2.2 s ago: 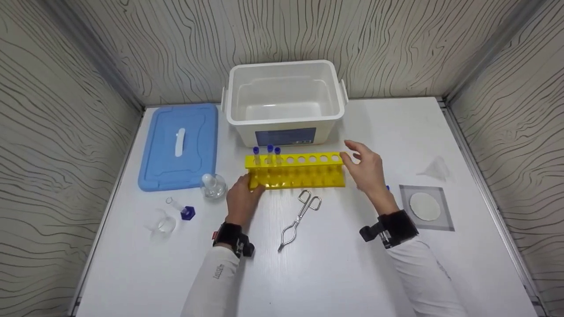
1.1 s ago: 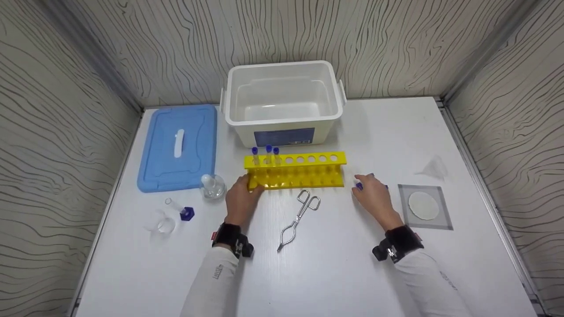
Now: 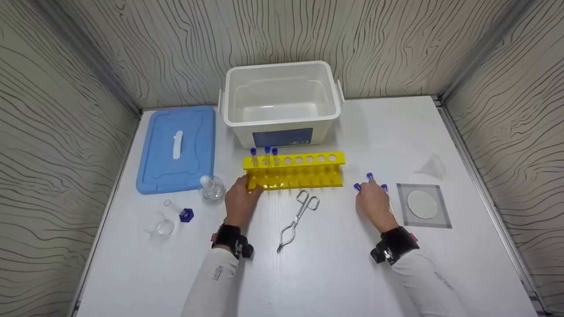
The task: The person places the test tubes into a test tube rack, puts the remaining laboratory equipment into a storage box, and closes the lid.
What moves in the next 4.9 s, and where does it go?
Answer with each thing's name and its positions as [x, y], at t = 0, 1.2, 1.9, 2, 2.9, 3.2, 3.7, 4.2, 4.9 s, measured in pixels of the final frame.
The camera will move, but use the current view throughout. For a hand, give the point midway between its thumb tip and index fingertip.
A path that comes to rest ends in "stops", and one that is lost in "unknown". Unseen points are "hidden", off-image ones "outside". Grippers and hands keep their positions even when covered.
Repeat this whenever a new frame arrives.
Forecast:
blue-capped test tube: [360, 189] [366, 161] [348, 152] [344, 150] [303, 149] [294, 150] [289, 158] [288, 163] [288, 163]
right hand: [369, 200] [371, 161] [356, 143] [353, 142] [316, 145] [304, 150] [297, 156] [296, 159] [296, 161]

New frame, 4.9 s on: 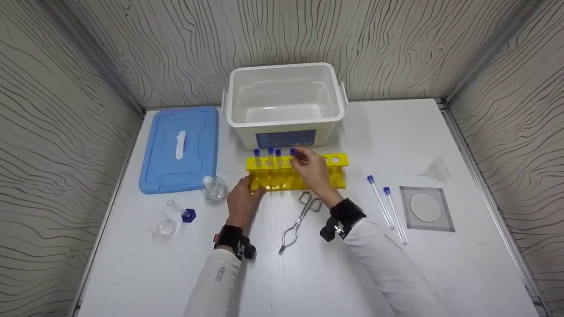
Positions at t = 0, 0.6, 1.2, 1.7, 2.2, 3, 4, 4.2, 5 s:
blue-capped test tube: [382, 203] [382, 203] [382, 203] [382, 203] [371, 187] [373, 187] [374, 175] [374, 167] [358, 149]
right hand: [299, 163] [322, 159] [354, 165] [367, 176] [372, 188] [377, 195] [379, 179] [380, 171] [366, 146]

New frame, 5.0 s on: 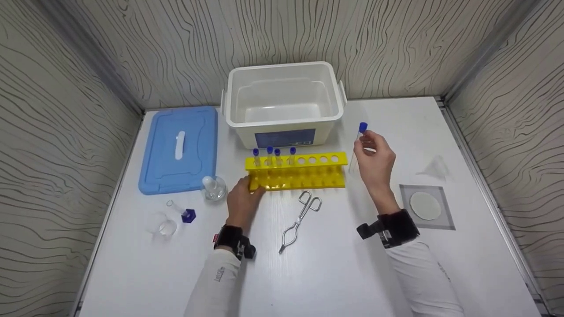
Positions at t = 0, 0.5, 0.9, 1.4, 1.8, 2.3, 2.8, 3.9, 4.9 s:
blue-capped test tube: [356, 148] [333, 147] [317, 149] [306, 153] [303, 157] [302, 161] stops
right hand: [365, 145] [343, 144] [327, 146] [316, 152] [312, 155] [311, 160] [310, 162] [330, 159] [394, 193]

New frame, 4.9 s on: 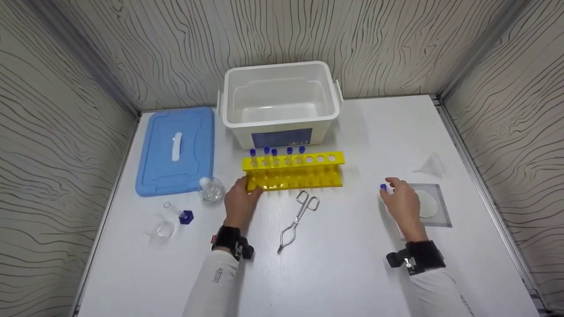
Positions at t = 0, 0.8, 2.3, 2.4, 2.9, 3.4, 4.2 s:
blue-capped test tube: [386, 194] [387, 195] [372, 163] [372, 162] [366, 154] [351, 144] [316, 154]
right hand: [391, 192] [392, 199] [379, 161] [379, 157] [377, 145] [362, 141] [328, 150]

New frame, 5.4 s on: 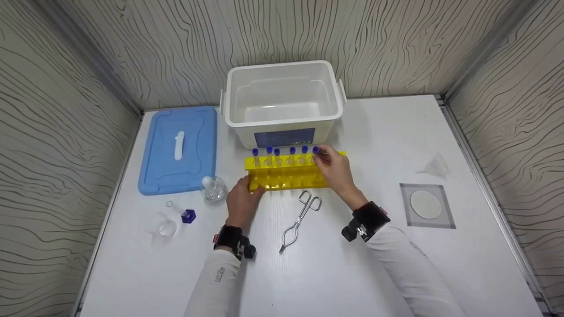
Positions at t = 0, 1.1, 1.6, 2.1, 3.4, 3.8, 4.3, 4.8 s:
yellow test tube rack: [296, 171] [296, 171] [296, 171] [295, 171] [315, 171] [324, 170] [334, 168] [343, 167]
blue-capped test tube: [291, 163] [291, 163] [291, 163] [291, 163] [311, 162] [320, 161] [330, 159] [340, 157]
blue-capped test tube: [301, 162] [301, 162] [301, 162] [301, 162] [323, 162] [331, 160] [341, 159] [352, 156]
blue-capped test tube: [313, 161] [311, 161] [311, 161] [311, 161] [334, 161] [342, 160] [353, 157] [363, 156]
left hand: [265, 188] [265, 188] [265, 189] [266, 189] [284, 188] [291, 187] [302, 187] [309, 186]
right hand: [321, 160] [325, 161] [338, 165] [335, 170] [358, 172] [367, 171] [376, 169] [387, 168]

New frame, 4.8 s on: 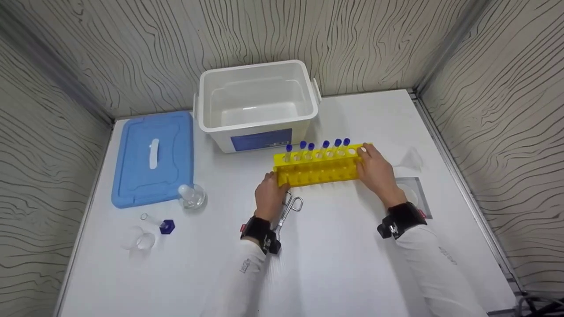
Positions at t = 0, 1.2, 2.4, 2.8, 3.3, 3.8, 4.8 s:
yellow test tube rack: [323, 166] [337, 162] [346, 159] [346, 159] [347, 155] [351, 147] [373, 139]
blue-capped test tube: [319, 156] [333, 153] [343, 149] [344, 149] [345, 145] [348, 136] [373, 127]
blue-capped test tube: [330, 154] [344, 151] [354, 148] [354, 148] [355, 143] [358, 134] [382, 126]
blue-capped test tube: [340, 153] [354, 150] [363, 145] [364, 145] [364, 141] [367, 132] [391, 125]
left hand: [290, 187] [303, 184] [312, 183] [312, 183] [303, 182] [289, 180] [258, 159]
right hand: [364, 164] [380, 159] [370, 160] [369, 162] [372, 156] [374, 147] [396, 139]

